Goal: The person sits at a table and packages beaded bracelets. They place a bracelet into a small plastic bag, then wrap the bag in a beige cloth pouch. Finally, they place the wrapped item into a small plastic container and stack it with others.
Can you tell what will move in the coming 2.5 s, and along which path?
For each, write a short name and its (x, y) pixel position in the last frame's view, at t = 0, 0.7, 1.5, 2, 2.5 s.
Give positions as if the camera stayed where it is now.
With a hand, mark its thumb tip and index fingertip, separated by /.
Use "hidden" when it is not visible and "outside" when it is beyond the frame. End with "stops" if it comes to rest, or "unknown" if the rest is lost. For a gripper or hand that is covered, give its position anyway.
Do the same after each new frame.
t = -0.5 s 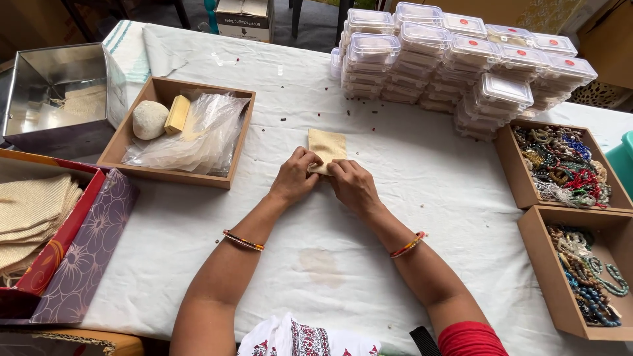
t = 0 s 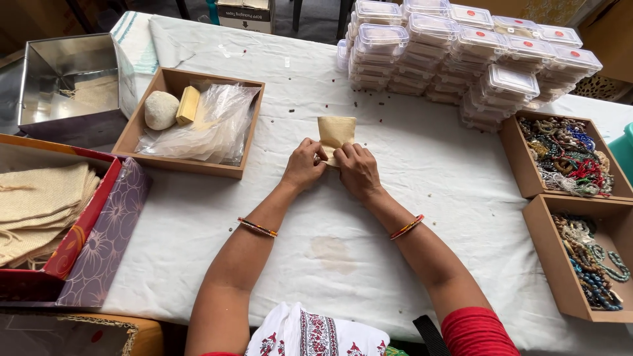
beige cloth pouch: (335, 138) (328, 143) (324, 135) (318, 134) (315, 134)
left hand: (322, 162)/(324, 159) (325, 168)/(319, 146) (317, 158)/(319, 155) stops
right hand: (339, 160)/(337, 153) (336, 151)/(337, 143) (332, 143)/(333, 138) (324, 147)/(326, 136) (325, 145)/(327, 137)

